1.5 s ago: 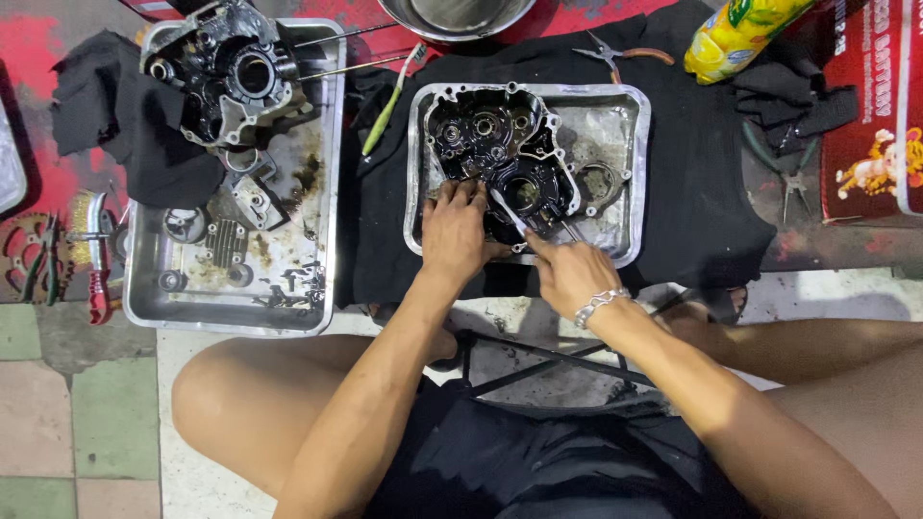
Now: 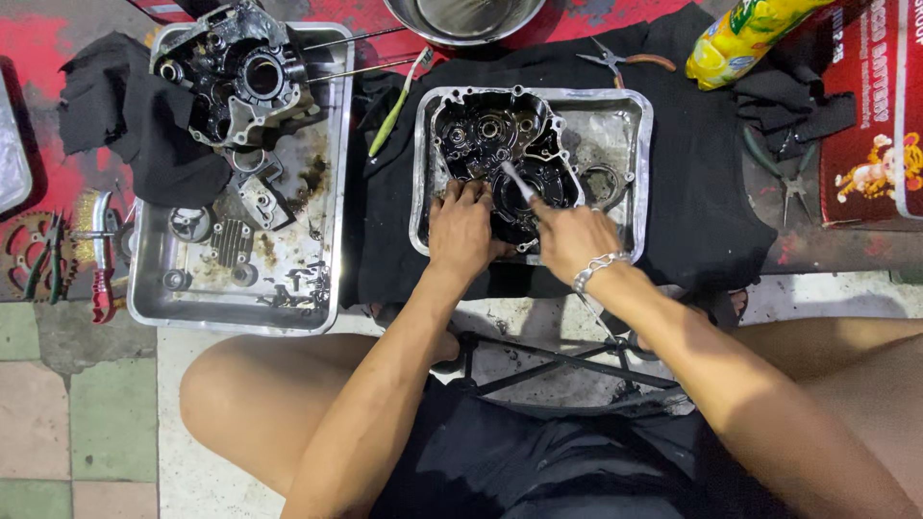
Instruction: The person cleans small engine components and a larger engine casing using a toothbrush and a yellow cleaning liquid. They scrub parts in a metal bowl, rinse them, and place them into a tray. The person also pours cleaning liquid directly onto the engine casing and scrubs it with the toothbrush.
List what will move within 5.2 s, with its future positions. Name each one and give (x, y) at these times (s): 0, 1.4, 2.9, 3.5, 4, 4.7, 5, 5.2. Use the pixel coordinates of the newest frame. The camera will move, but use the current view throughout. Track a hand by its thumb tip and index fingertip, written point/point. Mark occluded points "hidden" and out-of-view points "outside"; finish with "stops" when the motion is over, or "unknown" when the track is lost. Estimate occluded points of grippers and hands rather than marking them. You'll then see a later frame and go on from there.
white and grey toothbrush: (526, 192) (571, 211) (566, 221) (576, 261) (579, 243) (575, 253) (571, 292) (572, 289)
right hand: (553, 225)/(540, 198) (593, 250)/(578, 216) (568, 272)/(572, 234) (596, 310)/(588, 267) (610, 294)/(598, 255) (601, 297)/(592, 264) (578, 319)/(568, 290) (580, 317)/(572, 286)

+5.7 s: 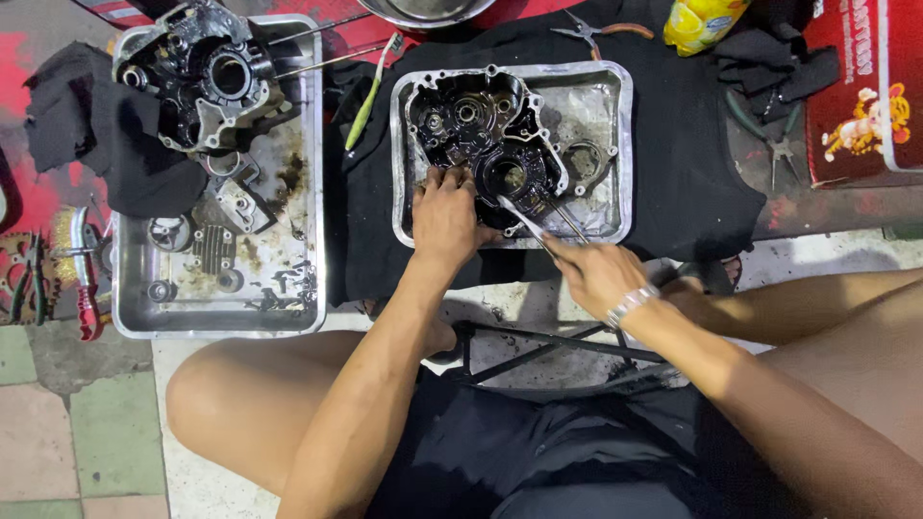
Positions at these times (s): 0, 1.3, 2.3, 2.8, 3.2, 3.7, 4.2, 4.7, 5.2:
white and grey toothbrush: (534, 229) (508, 190) (549, 176) (539, 156) (531, 138) hidden hidden hidden (558, 200)
left hand: (492, 239)/(468, 177) (493, 239)/(467, 173) (496, 236)/(470, 174) (499, 234)/(471, 177) (497, 236)/(469, 183) (484, 215)/(470, 177) (493, 226)/(477, 180) (487, 221)/(471, 180) (498, 249)/(466, 190)
right hand: (563, 261)/(545, 233) (540, 224)/(520, 199) (573, 239)/(565, 186) (575, 164)/(586, 168) (572, 176)/(571, 159) (593, 168)/(596, 152) (577, 155)/(581, 149) (581, 179)/(594, 170) (576, 223)/(568, 203)

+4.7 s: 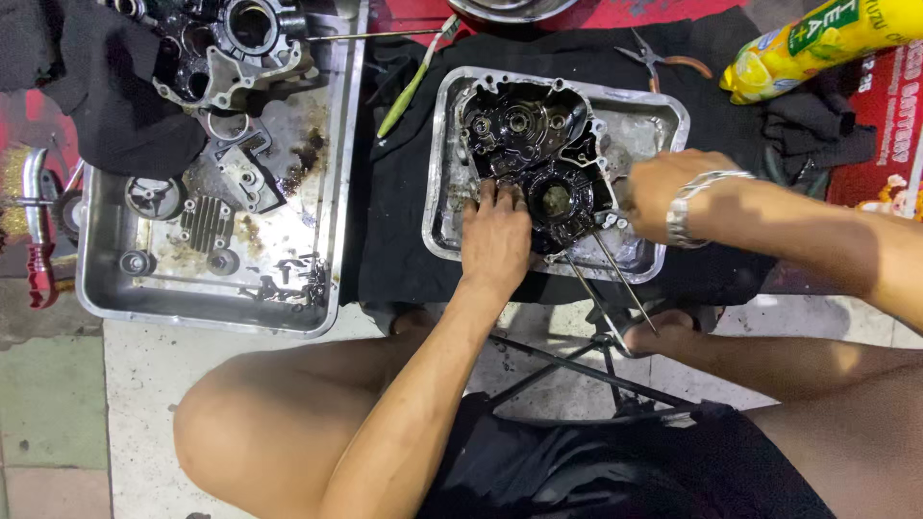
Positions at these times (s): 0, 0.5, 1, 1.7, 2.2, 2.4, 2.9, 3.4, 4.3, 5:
white and grey toothbrush: hidden (604, 228) (550, 232) (551, 226) (583, 209) (609, 184) (606, 192) (655, 197) (637, 211) (566, 211)
left hand: (520, 233)/(515, 189) (527, 263)/(508, 198) (528, 260)/(510, 189) (527, 262)/(513, 188) (524, 262)/(510, 190) (526, 262)/(512, 191) (526, 260)/(513, 188) (520, 257)/(507, 183) stops
right hand: (637, 215)/(645, 206) (619, 255)/(611, 233) (576, 262)/(565, 241) (561, 239)/(556, 224) (591, 241)/(590, 217) (612, 205)/(615, 179) (617, 227)/(613, 199) (667, 218)/(663, 193) (649, 234)/(641, 204) (584, 237)/(576, 213)

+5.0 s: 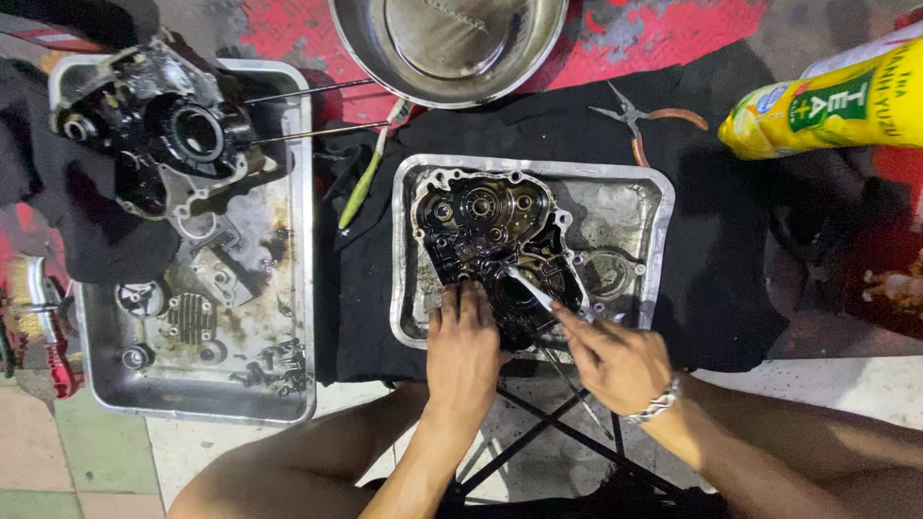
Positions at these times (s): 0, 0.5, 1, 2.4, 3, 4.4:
white and grey toothbrush: (548, 303) (550, 337) (587, 356) (502, 273) (505, 276) (516, 275)
yellow plastic tea bottle: (836, 104) (836, 104) (836, 104) (741, 325) (752, 298) (752, 303)
left hand: (502, 358)/(476, 288) (502, 340)/(486, 287) (552, 357)/(570, 327) (527, 302)/(515, 280) (525, 308)/(512, 281) (531, 310)/(518, 277)
right hand: (571, 331)/(560, 305) (569, 365)/(555, 335) (584, 366)/(593, 337) (676, 343)/(708, 271) (675, 307)/(704, 231) (683, 311)/(701, 244)

